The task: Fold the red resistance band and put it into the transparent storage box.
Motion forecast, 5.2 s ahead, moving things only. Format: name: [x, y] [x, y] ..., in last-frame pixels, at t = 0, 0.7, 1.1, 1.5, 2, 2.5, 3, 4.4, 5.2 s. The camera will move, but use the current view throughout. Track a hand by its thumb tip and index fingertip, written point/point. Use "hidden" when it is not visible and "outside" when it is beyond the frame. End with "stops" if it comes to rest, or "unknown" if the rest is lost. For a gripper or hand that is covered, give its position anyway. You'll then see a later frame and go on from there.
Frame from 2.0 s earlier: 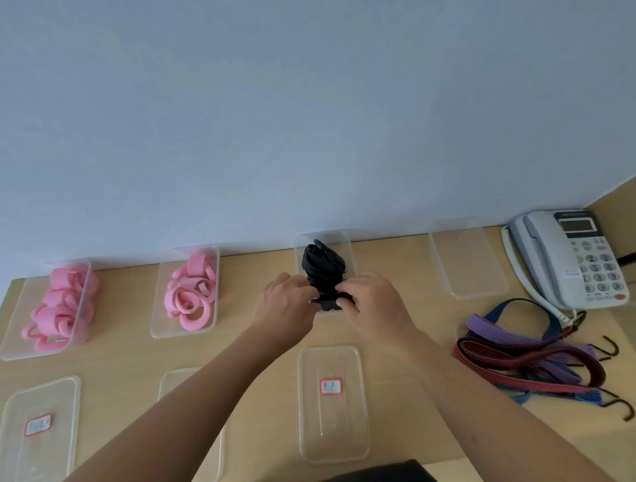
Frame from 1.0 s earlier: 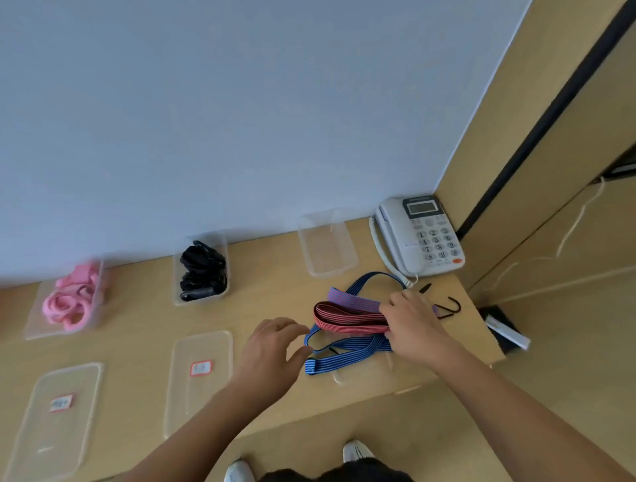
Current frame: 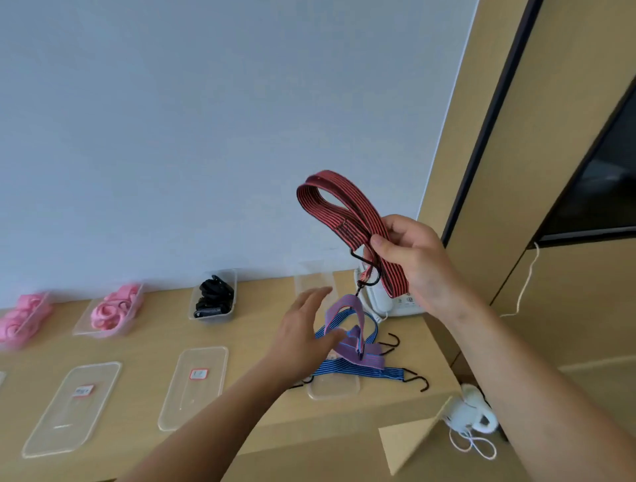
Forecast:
red striped band with hooks: [353, 227] [364, 238] [407, 262] [443, 230] [388, 439] [337, 468] [286, 400] [356, 350] [389, 350]
purple striped band with hooks: [353, 335] [355, 356] [349, 354] [345, 381] stops
left hand: [341, 328]/[332, 286] [360, 323]/[365, 309] [338, 301]/[340, 287] [381, 332]/[376, 274] [363, 307]/[388, 297] [296, 389]/[310, 382] [284, 352]/[327, 351] [339, 284]/[374, 295] [361, 314]/[385, 348]
right hand: [372, 242]/[366, 240] [382, 259]/[377, 253] [407, 252]/[401, 243] [456, 220]/[446, 205] [430, 371]/[407, 363] [353, 365]/[335, 356] [323, 319]/[308, 324] [414, 342]/[379, 316] [391, 292]/[405, 281]

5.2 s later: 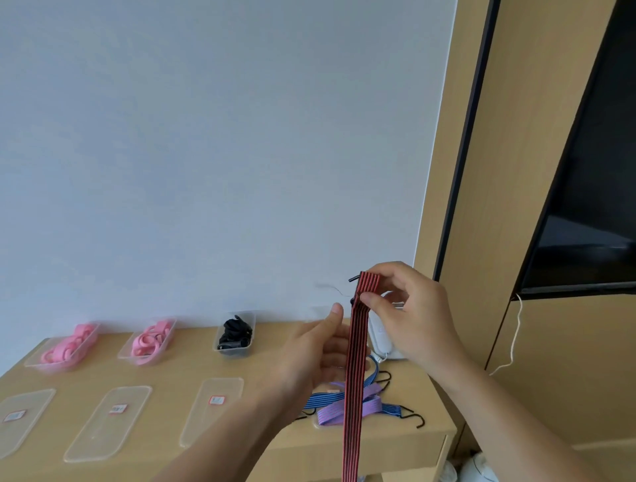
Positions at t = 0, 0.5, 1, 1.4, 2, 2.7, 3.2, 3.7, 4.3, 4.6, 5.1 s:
red striped band with hooks: [360, 328] [351, 342] [353, 342] [356, 347] [342, 355] [347, 330] [349, 333] [338, 349] [353, 341] [355, 344] [346, 360]
left hand: [342, 303]/[362, 337] [342, 310]/[356, 324] [348, 321]/[359, 327] [351, 334]/[366, 350] [339, 330]/[351, 323] [340, 313]/[356, 335] [340, 319]/[358, 333] [334, 317]/[349, 318] [342, 320]/[360, 353] [345, 319]/[365, 361] [334, 315]/[350, 326]
right hand: [362, 293]/[364, 280] [374, 329]/[352, 318] [357, 314]/[353, 297] [365, 317]/[360, 303] [350, 358]/[342, 351] [351, 313]/[356, 286] [352, 313]/[357, 287] [341, 346]/[343, 333] [359, 325]/[360, 299] [360, 327]/[356, 301] [347, 367]/[343, 348]

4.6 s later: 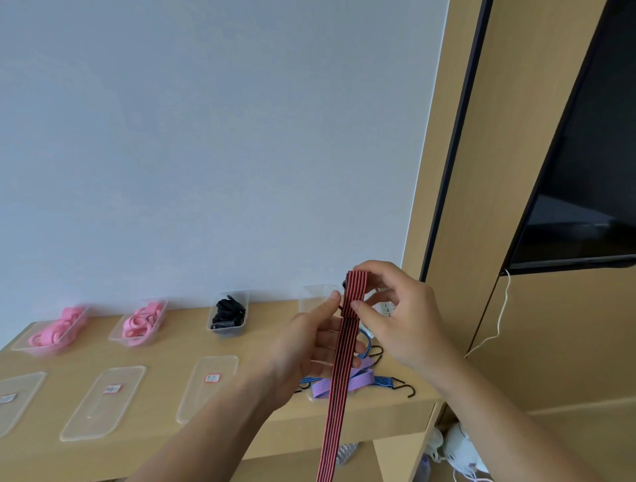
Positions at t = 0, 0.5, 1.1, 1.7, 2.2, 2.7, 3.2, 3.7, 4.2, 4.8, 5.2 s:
red striped band with hooks: [350, 318] [341, 334] [346, 335] [342, 341] [348, 318] [337, 341] [339, 340] [349, 322] [339, 338] [347, 342] [347, 330]
left hand: [340, 294]/[360, 335] [329, 290]/[345, 301] [333, 296]/[357, 306] [335, 292]/[348, 313] [330, 306]/[361, 338] [327, 297]/[351, 313] [346, 311]/[349, 306] [337, 301]/[366, 341] [334, 294]/[352, 309] [348, 309]/[362, 328] [340, 307]/[365, 346]
right hand: [355, 301]/[352, 275] [342, 341]/[338, 322] [345, 321]/[346, 284] [335, 324]/[332, 302] [345, 302]/[350, 278] [333, 348]/[331, 332] [336, 344]/[335, 297] [351, 316]/[356, 286] [342, 347]/[338, 335] [346, 339]/[350, 301] [351, 324]/[346, 286]

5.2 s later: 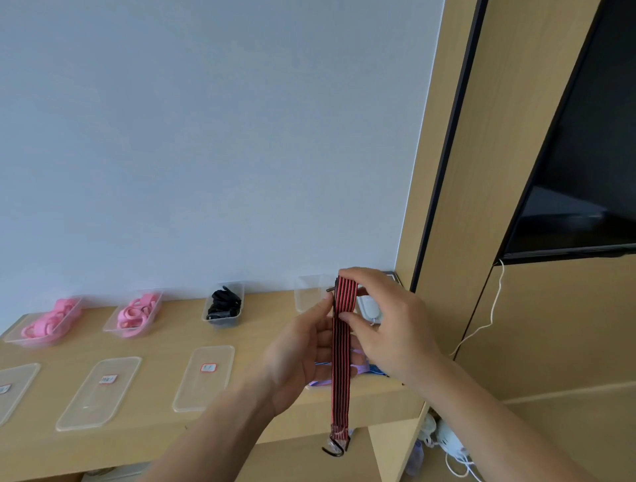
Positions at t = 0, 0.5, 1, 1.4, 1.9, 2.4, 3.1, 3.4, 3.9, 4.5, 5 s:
red striped band with hooks: [343, 318] [328, 329] [342, 320] [345, 318] [328, 323] [304, 331] [268, 358] [281, 342] [300, 293] [305, 289] [306, 292]
left hand: [336, 295]/[360, 334] [332, 290]/[341, 307] [331, 290]/[352, 325] [327, 296]/[362, 344] [330, 295]/[348, 321] [298, 314]/[317, 329] [264, 354]/[279, 345] [277, 337]/[279, 321] [302, 286]/[298, 282] [301, 297]/[298, 295] [301, 299]/[296, 296]
right hand: [346, 312]/[342, 274] [329, 331]/[331, 323] [341, 317]/[346, 277] [349, 315]/[344, 284] [332, 349]/[329, 339] [323, 373]/[320, 342] [262, 354]/[262, 335] [279, 331]/[279, 317] [297, 281]/[299, 276] [309, 294]/[312, 286] [313, 302]/[315, 294]

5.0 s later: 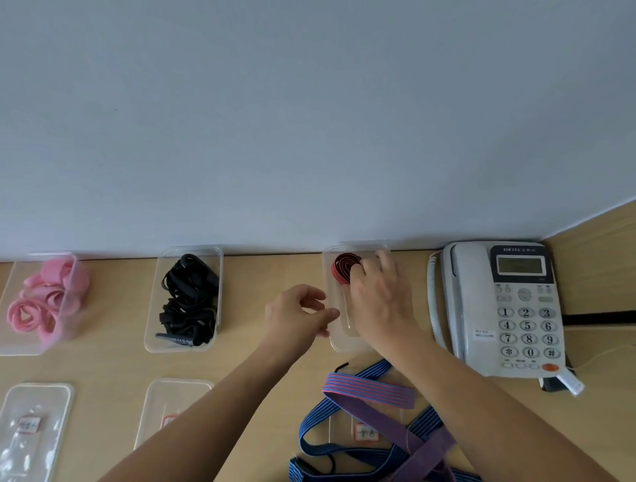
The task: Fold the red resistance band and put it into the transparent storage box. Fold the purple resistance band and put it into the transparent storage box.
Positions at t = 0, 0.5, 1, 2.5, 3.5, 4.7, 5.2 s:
red striped band with hooks: [346, 268] [352, 293] stops
purple striped band with hooks: [388, 417] [388, 417] [384, 438] outside hidden hidden hidden
left hand: [334, 312]/[325, 300] [335, 384]/[337, 366] [351, 448]/[352, 399] outside unknown
right hand: [358, 304]/[364, 290] [419, 396]/[418, 382] outside/[404, 473] outside unknown

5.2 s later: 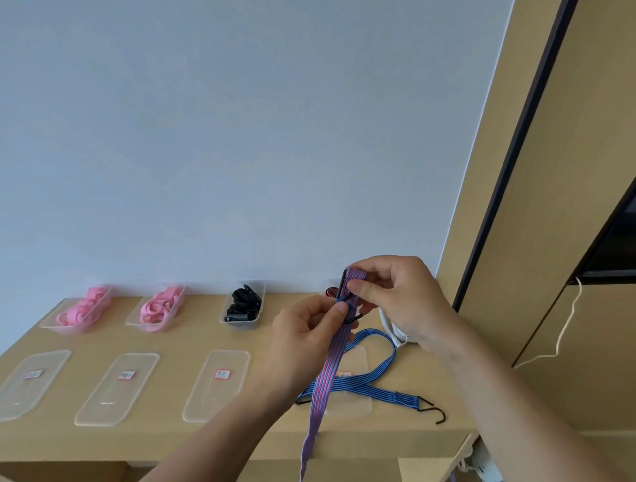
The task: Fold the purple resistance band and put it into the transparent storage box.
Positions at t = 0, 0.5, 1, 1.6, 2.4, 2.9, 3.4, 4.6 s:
purple striped band with hooks: [343, 323] [340, 322] [336, 336] [322, 339] [329, 333] [335, 327] [327, 339] [334, 326]
left hand: [338, 304]/[350, 313] [342, 312]/[349, 307] [321, 304]/[343, 317] [323, 297]/[340, 308] [319, 305]/[347, 326] [324, 308]/[348, 326] [317, 296]/[350, 326] [322, 300]/[350, 338]
right hand: [350, 283]/[344, 274] [347, 280]/[339, 273] [341, 296]/[337, 291] [325, 322]/[330, 322] [336, 316]/[336, 296] [339, 305]/[335, 287] [336, 311]/[328, 300] [337, 302]/[339, 286]

